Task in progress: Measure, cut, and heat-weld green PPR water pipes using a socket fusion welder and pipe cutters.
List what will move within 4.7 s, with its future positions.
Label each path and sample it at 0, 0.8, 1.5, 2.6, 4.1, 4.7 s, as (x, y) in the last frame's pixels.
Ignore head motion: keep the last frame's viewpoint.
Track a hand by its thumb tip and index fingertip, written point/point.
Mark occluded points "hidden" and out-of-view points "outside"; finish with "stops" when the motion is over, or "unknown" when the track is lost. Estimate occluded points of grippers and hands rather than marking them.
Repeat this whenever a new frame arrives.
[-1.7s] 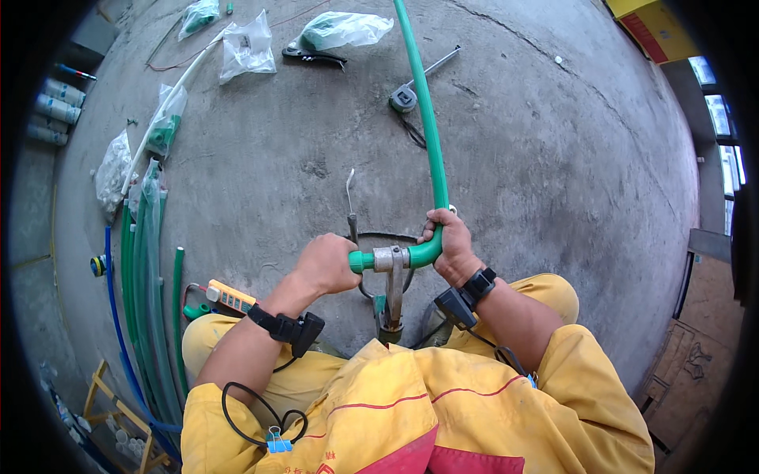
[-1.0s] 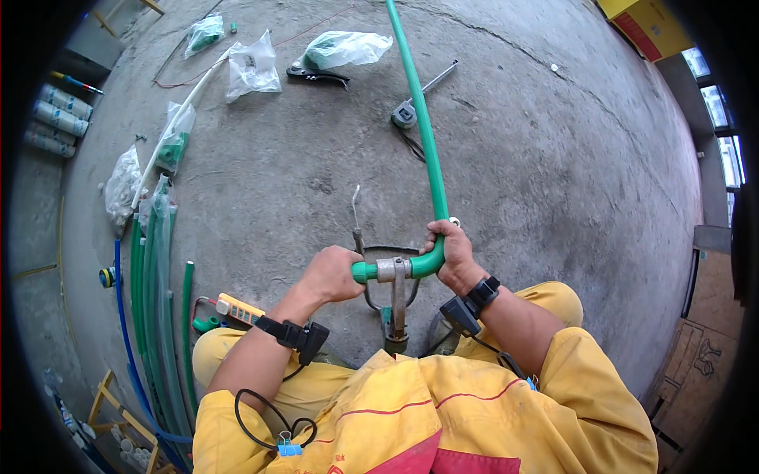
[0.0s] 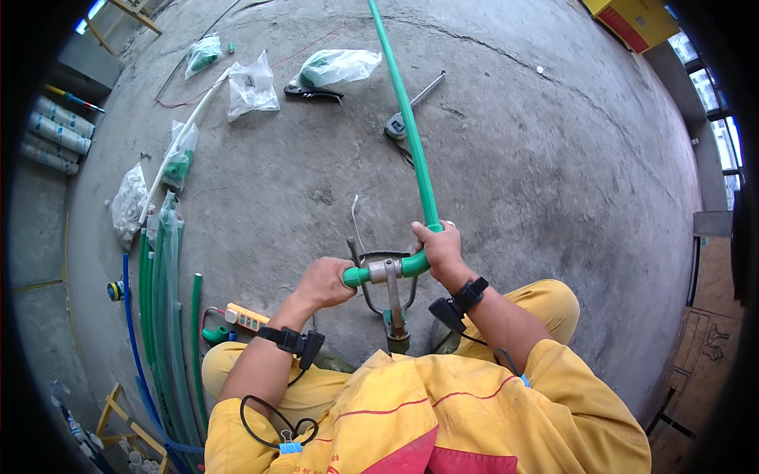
long green PPR pipe: (412, 130) (407, 112) (398, 109) (379, 148) (480, 191) (485, 218)
green elbow fitting: (353, 276) (358, 263) (345, 240) (329, 229) (427, 359) (440, 373)
left hand: (351, 284)/(350, 279) (358, 273)/(357, 268) (346, 253)/(344, 246) (330, 243)/(328, 240) (437, 362)/(426, 357) (440, 377)/(430, 370)
right hand: (414, 224)/(422, 226) (418, 217)/(423, 218) (424, 226)/(426, 227) (398, 313)/(400, 307) (494, 272)/(481, 271) (497, 296)/(486, 294)

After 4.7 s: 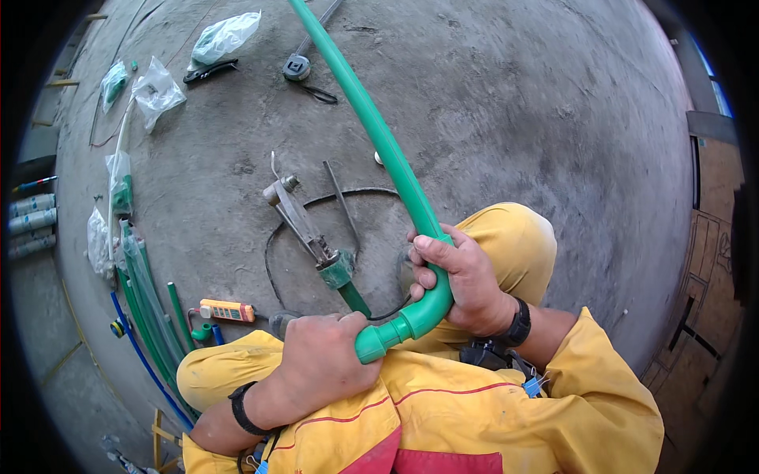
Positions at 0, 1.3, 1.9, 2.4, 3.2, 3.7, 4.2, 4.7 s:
long green PPR pipe: (379, 136) (407, 154) (401, 148) (395, 142) (132, 133) (151, 175) (191, 162) (199, 164)
green elbow fitting: (371, 344) (394, 332) (394, 331) (392, 334) (369, 367) (393, 390) (414, 376) (413, 366)
left hand: (373, 347)/(355, 342) (395, 338)/(380, 334) (397, 338)/(383, 336) (397, 339)/(375, 331) (346, 383)/(316, 368) (345, 360)/(324, 355) (350, 351)/(332, 351) (350, 345)/(335, 343)
right hand: (420, 236)/(412, 234) (437, 228)/(427, 228) unknown

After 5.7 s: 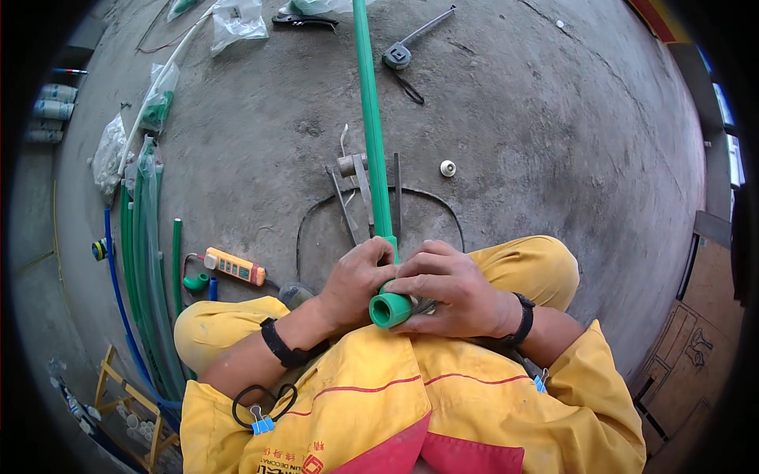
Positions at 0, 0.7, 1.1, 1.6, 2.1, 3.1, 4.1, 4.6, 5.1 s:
long green PPR pipe: (374, 136) (403, 128) (418, 126) (421, 136) (423, 148) (370, 52) hidden hidden hidden
green elbow fitting: (390, 309) (377, 324) (390, 326) (393, 322) (398, 322) (341, 325) hidden hidden hidden
left hand: (401, 294)/(404, 271) (430, 349)/(414, 281) (419, 335)/(417, 296) (423, 330)/(418, 292) (428, 332)/(419, 292) (356, 391)/(383, 297) unknown
right hand: (403, 327)/(391, 290) (401, 235)/(396, 248) (405, 232)/(403, 244) (412, 230)/(410, 241) (415, 232)/(414, 241) (409, 234)/(380, 243) unknown

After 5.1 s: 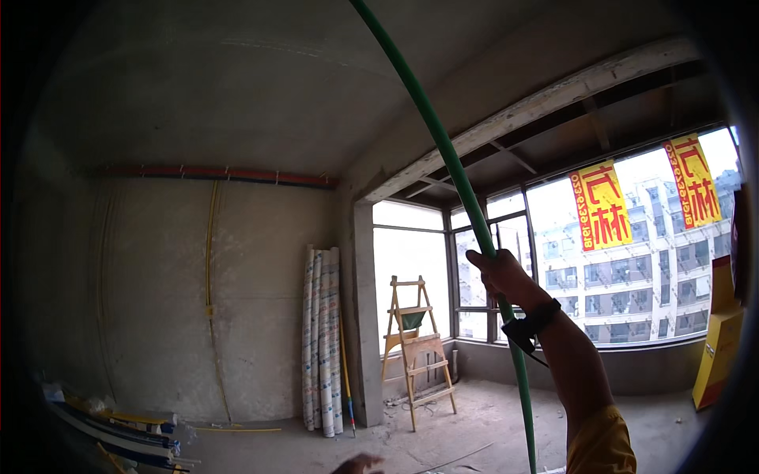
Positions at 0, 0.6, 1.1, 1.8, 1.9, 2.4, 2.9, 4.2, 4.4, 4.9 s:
long green PPR pipe: (474, 213) (520, 222) (466, 232) outside outside outside outside outside hidden hidden
green elbow fitting: hidden hidden hidden (317, 385) (326, 390) (346, 435) (335, 468) outside outside outside
left hand: (377, 469)/(375, 462) outside (274, 468)/(286, 468) (278, 410)/(300, 405) (289, 417)/(309, 412) (315, 471)/(328, 464) outside outside outside outside
right hand: (468, 258)/(486, 275) (512, 250)/(522, 266) (534, 401)/(547, 410) unknown

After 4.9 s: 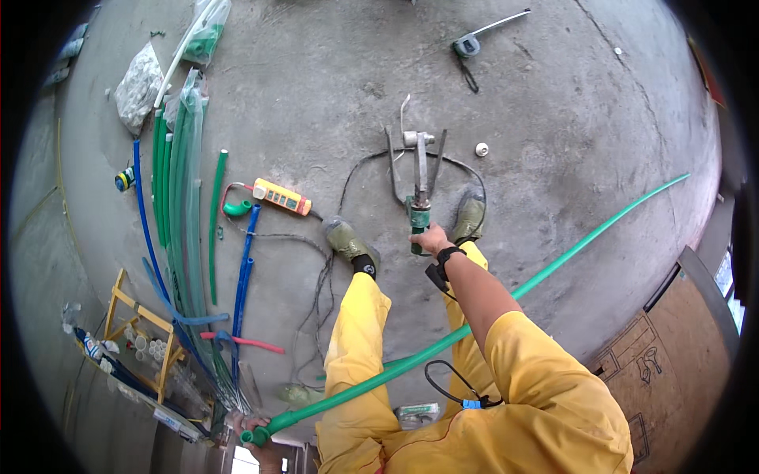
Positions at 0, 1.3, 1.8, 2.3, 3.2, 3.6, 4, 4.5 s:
long green PPR pipe: (465, 332) outside hidden hidden hidden outside outside outside
green elbow fitting: (250, 436) outside outside hidden hidden hidden hidden hidden
green-handled socket fusion welder: (420, 206) hidden hidden hidden hidden hidden outside outside
grey and green tape measure: (466, 46) (466, 46) (466, 46) (466, 46) (466, 46) (466, 46) (491, 75) (528, 6)
left hand: (245, 439)/(243, 410) outside outside unknown

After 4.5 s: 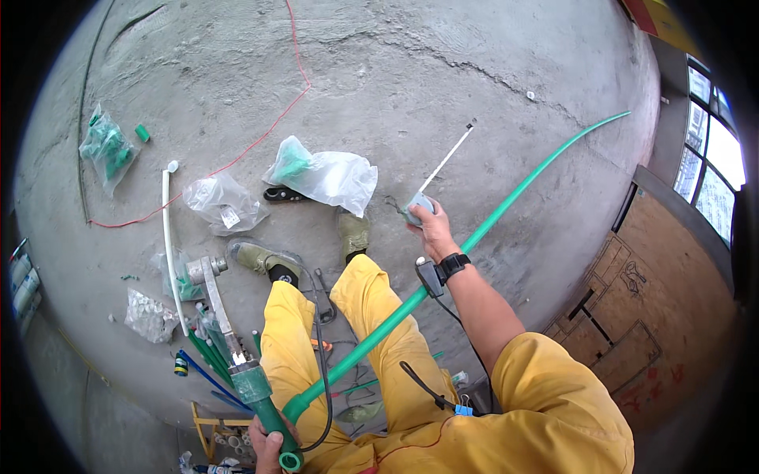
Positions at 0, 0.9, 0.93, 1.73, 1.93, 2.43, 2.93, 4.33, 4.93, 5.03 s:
long green PPR pipe: (413, 303) (393, 300) (394, 300) (431, 271) (427, 277) (421, 281) (422, 271) (391, 284) (357, 304) (351, 305)
green elbow fitting: (291, 461) (276, 437) (276, 437) (282, 423) (286, 428) (284, 418) (286, 417) (310, 406) (299, 407) (293, 408)
green-handled socket fusion welder: (243, 367) (225, 345) (226, 346) (230, 330) (233, 326) (230, 318) (229, 314) (260, 311) (257, 319) (250, 322)
grey and green tape measure: (419, 210) (393, 213) (393, 213) (454, 346) (413, 364) (408, 358) (510, 311) (406, 188) (435, 169) (435, 169)
left hand: (274, 434)/(276, 420) (251, 411)/(264, 395) (253, 410)/(265, 394) (260, 395)/(269, 377) (264, 398)/(274, 381) (256, 383)/(270, 368) (261, 382)/(271, 369) (283, 374)/(298, 356) (277, 377)/(293, 362) (272, 378)/(287, 363)
right hand: (406, 205)/(414, 200) (391, 204)/(384, 200) (391, 207)/(386, 201) (454, 352)/(455, 330) (411, 368)/(410, 348) (406, 363)/(405, 341) (503, 309)/(504, 291) (384, 173)/(392, 180) (320, 196)/(314, 182) (322, 196)/(320, 185)

